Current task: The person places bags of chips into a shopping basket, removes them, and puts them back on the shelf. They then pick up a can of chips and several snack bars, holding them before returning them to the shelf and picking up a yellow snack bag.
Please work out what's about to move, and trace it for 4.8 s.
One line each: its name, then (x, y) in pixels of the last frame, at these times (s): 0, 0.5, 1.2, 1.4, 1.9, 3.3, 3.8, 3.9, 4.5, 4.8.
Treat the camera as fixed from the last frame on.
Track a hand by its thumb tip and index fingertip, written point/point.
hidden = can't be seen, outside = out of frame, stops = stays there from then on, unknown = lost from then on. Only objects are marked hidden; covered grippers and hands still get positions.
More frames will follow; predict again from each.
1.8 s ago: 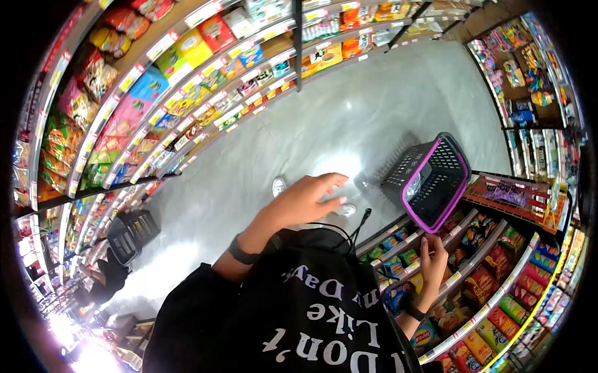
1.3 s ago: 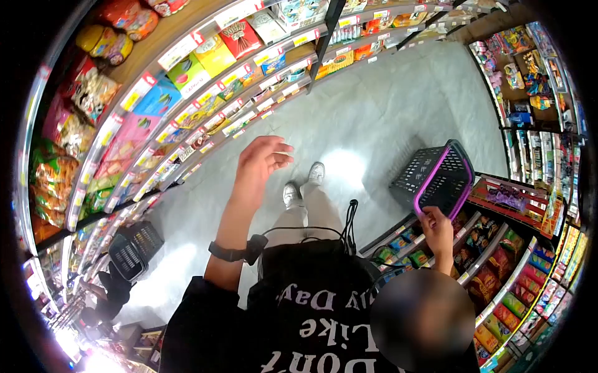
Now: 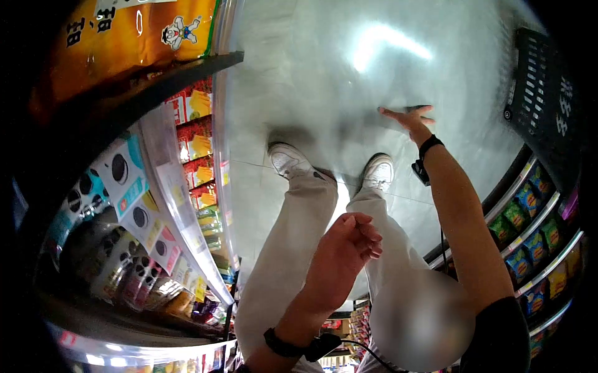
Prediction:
yellow and white mini cookie pack: hidden hidden hidden hidden (217, 351) (203, 354) (243, 364) (271, 364) (277, 333) (276, 329)
yellow and white mini cookie pack: hidden hidden hidden hidden hidden hidden hidden (175, 328) (175, 328) (148, 306)
left hand: (342, 219)/(367, 218) (379, 142)/(388, 147) (306, 71)/(306, 70) (309, 124)/(309, 116) (319, 288)/(321, 273) (250, 289)/(250, 283) (264, 290)/(255, 288) (269, 295)/(251, 297) (269, 302)/(268, 292) (262, 297)/(266, 288)
right hand: (382, 107)/(432, 107) (381, 103)/(432, 107) (376, 106)/(389, 108) (373, 123)/(391, 110) (402, 157)/(388, 126) (157, 293)/(142, 292) (198, 318)/(185, 330) (238, 325)/(228, 340) (146, 303)/(127, 295) (127, 276)/(107, 264)

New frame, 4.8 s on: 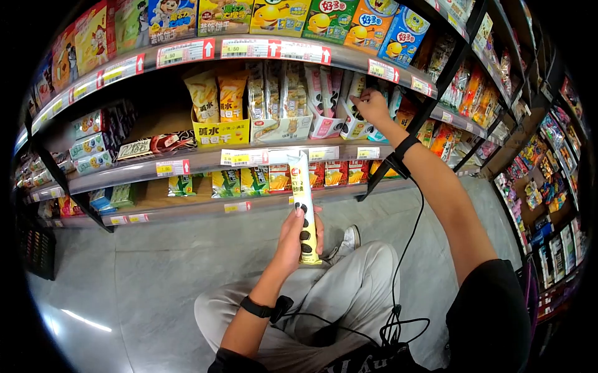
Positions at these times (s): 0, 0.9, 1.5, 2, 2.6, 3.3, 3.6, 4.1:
yellow and white mini cookie pack: (305, 207) (300, 205) (303, 213) (311, 216) (303, 209) (313, 213) (337, 178) (381, 107)
yellow and white mini cookie pack: (357, 93) (365, 164) (318, 213) (328, 216) (371, 103) (352, 98) stops
left hand: (297, 205)/(319, 208) (287, 200)/(304, 192) (296, 205)/(321, 205) (310, 212)/(326, 210) (304, 208)/(315, 200) (312, 212)/(320, 213) (326, 221)/(314, 200) (321, 218)/(314, 206)
right hand: (350, 95)/(362, 94) (364, 158)/(371, 149) (317, 193)/(326, 197) (324, 205)/(321, 190) (368, 104)/(383, 99) (321, 174)/(324, 173) (343, 167)/(343, 158) (379, 101)/(386, 99)

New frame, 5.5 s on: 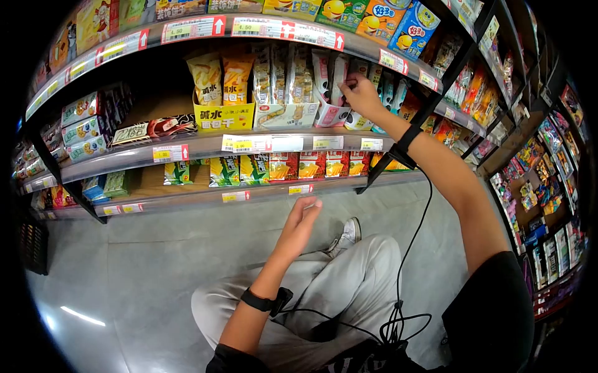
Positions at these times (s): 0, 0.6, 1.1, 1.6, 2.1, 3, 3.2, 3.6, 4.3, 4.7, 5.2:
pink and white mini cookie pack: (339, 82) (330, 129) (299, 199) (296, 193) (281, 190) (304, 197) (304, 198) stops
pink and white mini cookie pack: hidden (342, 78) (342, 78) (332, 79) (335, 126) (328, 184) stops
left hand: (316, 201)/(319, 199) (323, 203)/(308, 184) (308, 196)/(317, 202) (306, 194)/(315, 199) (292, 189)/(295, 176) (308, 197)/(319, 199) (305, 197)/(318, 199) stops
right hand: (338, 81)/(345, 80) (341, 132)/(340, 119) (314, 108)/(325, 102) (322, 82)/(330, 71) (329, 138)/(343, 118) (320, 177)/(311, 180) (321, 176)/(318, 185) (324, 176)/(316, 184) (326, 177)/(312, 184) (327, 175)/(313, 183) (324, 178)/(317, 182)

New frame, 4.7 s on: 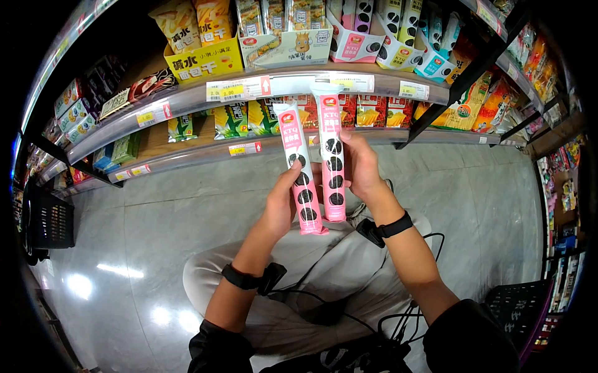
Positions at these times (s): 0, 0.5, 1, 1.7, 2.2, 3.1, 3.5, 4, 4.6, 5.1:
pink and white mini cookie pack: (299, 168) (302, 168) (299, 167) (299, 168) (293, 167) (289, 156) (294, 156) (329, 121) (390, 13) (369, 5)
pink and white mini cookie pack: (332, 154) (327, 153) (327, 151) (333, 142) (320, 148) (358, 18) (352, 5) (347, 1) stops
left hand: (295, 155)/(331, 162) (300, 159)/(332, 162) (293, 158)/(327, 171) (297, 155)/(324, 159) (286, 155)/(325, 162) (271, 147)/(305, 150) (276, 150)/(304, 160) (311, 172)/(308, 139) (295, 160)/(284, 134) (292, 160)/(285, 134)
right hand: (342, 129)/(322, 140) (337, 134)/(328, 139) (329, 134)/(329, 136) (321, 137)/(342, 139) (321, 144)/(324, 144) (353, 16)/(373, 11) outside (321, 115)/(323, 85) outside outside

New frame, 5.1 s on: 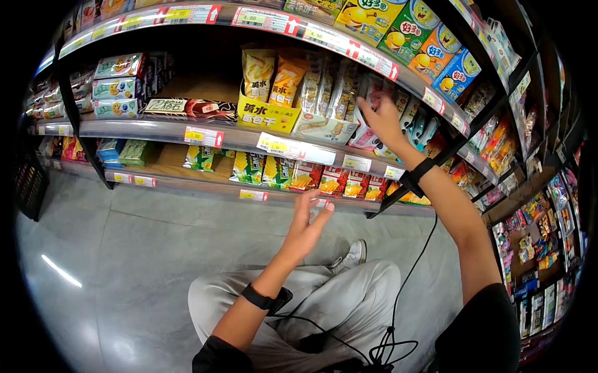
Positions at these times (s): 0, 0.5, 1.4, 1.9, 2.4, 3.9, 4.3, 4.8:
long white potato crisp pack: (344, 92) (326, 72) (307, 195) (322, 196) (316, 196) (378, 131) (342, 88) (348, 112)
left hand: (330, 206)/(320, 189) (328, 204)/(321, 191) (314, 190)/(312, 187) (322, 201)/(324, 197) (316, 199)/(319, 196) (314, 195)/(298, 173) (310, 195)/(296, 172) (306, 190)/(293, 171)
right hand: (359, 99)/(373, 94) (337, 90)/(349, 75) (318, 219)/(322, 212) (330, 217)/(331, 218) (323, 218)/(337, 216) (367, 137)/(381, 123) (337, 97)/(345, 93) (273, 88)/(300, 81)

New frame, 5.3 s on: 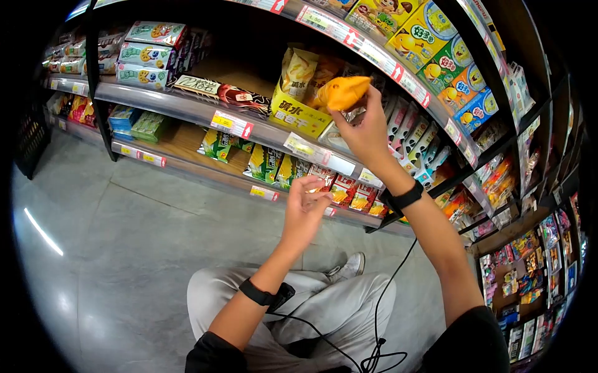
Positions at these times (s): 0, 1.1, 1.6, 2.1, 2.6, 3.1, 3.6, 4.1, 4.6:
orange-yellow pretzel snack bag: (340, 94) (350, 212) (350, 209) (353, 205) (348, 205) (348, 208) (360, 212) (362, 215) (360, 210)
left hand: (330, 195)/(318, 176) (350, 222)/(347, 211) (350, 219)/(346, 208) (347, 217)/(345, 212) (348, 218)/(346, 212) (339, 208)/(356, 219) (344, 214)/(348, 221) (350, 217)/(354, 227) (357, 219)/(357, 225)
right hand: (335, 107)/(358, 85) (357, 220)/(357, 217) (351, 225)/(349, 210) (350, 224)/(357, 209) (348, 225)/(357, 209) (365, 219)/(358, 210) (367, 220)/(362, 208) (365, 224)/(362, 212) (359, 223)/(354, 215)

